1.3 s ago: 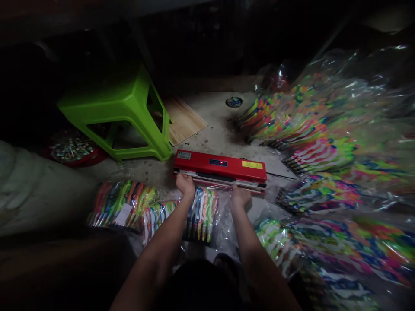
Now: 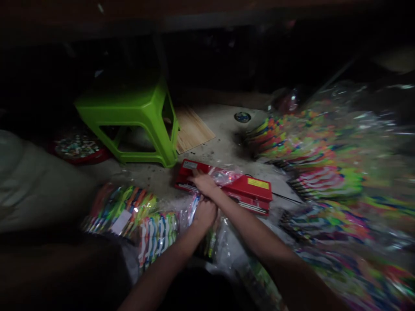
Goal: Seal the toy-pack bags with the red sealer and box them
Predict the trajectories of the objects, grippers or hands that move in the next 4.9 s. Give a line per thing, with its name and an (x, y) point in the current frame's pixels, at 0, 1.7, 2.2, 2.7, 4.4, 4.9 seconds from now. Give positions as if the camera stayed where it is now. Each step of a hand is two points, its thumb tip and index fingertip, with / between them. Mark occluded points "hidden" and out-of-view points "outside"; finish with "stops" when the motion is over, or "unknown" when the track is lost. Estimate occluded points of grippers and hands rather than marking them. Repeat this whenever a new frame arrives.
clear bag of blue, white and orange toys: (205, 223) (239, 243) (306, 296) (309, 282) stops
clear bag of green toys with white label: (285, 136) (285, 136) (285, 136) (281, 134) (211, 232) (205, 224)
left hand: (211, 204)/(214, 202) (230, 227)/(233, 227) outside/(313, 283) (267, 253)/(269, 235) (198, 190)/(197, 194) (187, 186)/(185, 187)
right hand: (192, 181)/(187, 181) (276, 240)/(281, 248) unknown

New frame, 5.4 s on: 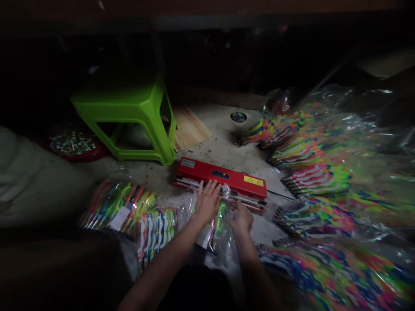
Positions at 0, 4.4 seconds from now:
left hand: (215, 196)/(216, 187) outside

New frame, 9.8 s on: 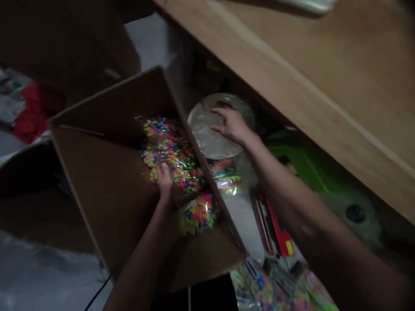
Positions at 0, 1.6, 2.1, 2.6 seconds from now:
clear bag of blue, white and orange toys: hidden (266, 285) outside (78, 195)
clear bag of multicolored striped toys: hidden (279, 305) (270, 305) (220, 305)
bundle of bagged neon toys: (174, 166) hidden (294, 310) hidden
left hand: (164, 163)/(160, 160) (261, 284)/(256, 284) outside (59, 209)/(38, 249)
right hand: (210, 129)/(210, 113) (268, 294)/(262, 288) unknown

